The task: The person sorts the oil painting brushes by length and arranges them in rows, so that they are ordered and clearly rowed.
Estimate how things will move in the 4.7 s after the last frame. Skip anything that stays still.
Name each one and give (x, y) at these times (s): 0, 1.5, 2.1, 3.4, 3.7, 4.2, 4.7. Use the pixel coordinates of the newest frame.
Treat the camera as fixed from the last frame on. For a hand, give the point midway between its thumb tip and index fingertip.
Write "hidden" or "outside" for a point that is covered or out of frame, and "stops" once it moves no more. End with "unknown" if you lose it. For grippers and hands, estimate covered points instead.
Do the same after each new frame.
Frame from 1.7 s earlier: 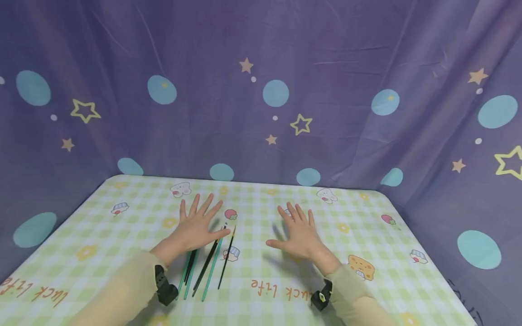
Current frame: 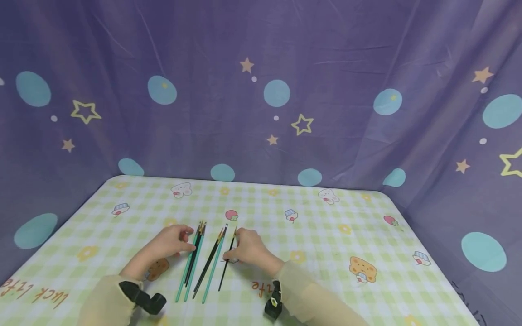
thin black paintbrush: (228, 259) (236, 253) (245, 239) (273, 209) stops
right hand: (222, 247) (227, 241) (239, 227) (266, 203) stops

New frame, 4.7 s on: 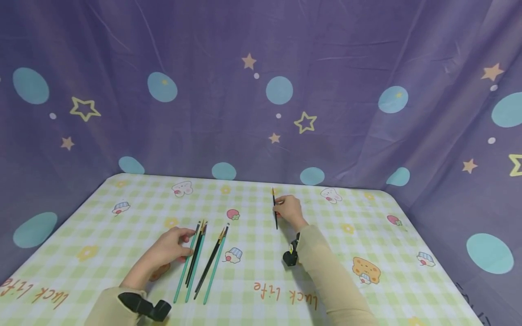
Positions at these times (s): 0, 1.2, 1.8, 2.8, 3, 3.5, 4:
right hand: (269, 204) (259, 211) (243, 224) (218, 243) stops

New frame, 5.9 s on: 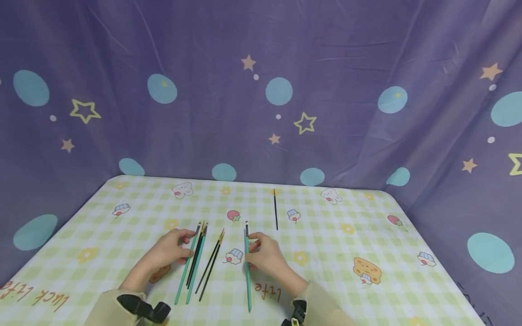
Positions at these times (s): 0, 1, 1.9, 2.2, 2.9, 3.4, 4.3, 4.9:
long teal paintbrush: (248, 266) (273, 275) (278, 275) stops
right hand: (241, 247) (267, 256) (273, 259) (272, 259) (273, 259) (274, 259) (249, 249) (219, 252)

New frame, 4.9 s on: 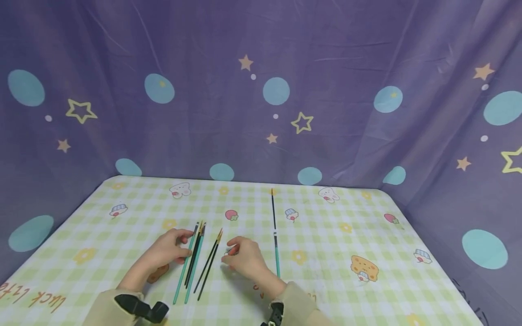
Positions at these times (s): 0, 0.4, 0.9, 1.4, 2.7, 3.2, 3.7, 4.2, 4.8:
thin black paintbrush: (210, 264) (210, 264) (210, 264) (216, 265) (232, 250) (252, 237) (274, 220) (282, 207) (283, 205)
right hand: (218, 251) (207, 253) (206, 254) (208, 254) (221, 239) (244, 228) (266, 212) (275, 200) (277, 199)

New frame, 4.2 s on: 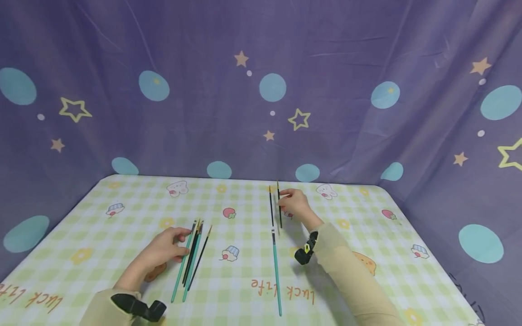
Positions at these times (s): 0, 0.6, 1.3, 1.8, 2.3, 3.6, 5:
thin black paintbrush: (200, 257) (200, 257) (200, 257) (200, 257) (200, 257) (200, 257) (211, 258)
right hand: (273, 198) (274, 197) (276, 202) (276, 201) (264, 207) (202, 240) (201, 244)

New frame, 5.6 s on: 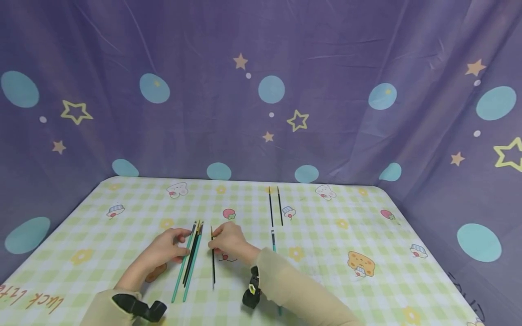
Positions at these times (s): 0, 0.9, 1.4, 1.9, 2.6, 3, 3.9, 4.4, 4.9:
thin black paintbrush: (213, 255) (234, 236) (257, 217) (270, 204) (285, 203) (287, 204) (286, 204) (284, 199) (284, 199)
right hand: (204, 241) (224, 222) (248, 203) (265, 191) (281, 192) (282, 196) (282, 198) (275, 197) (255, 202)

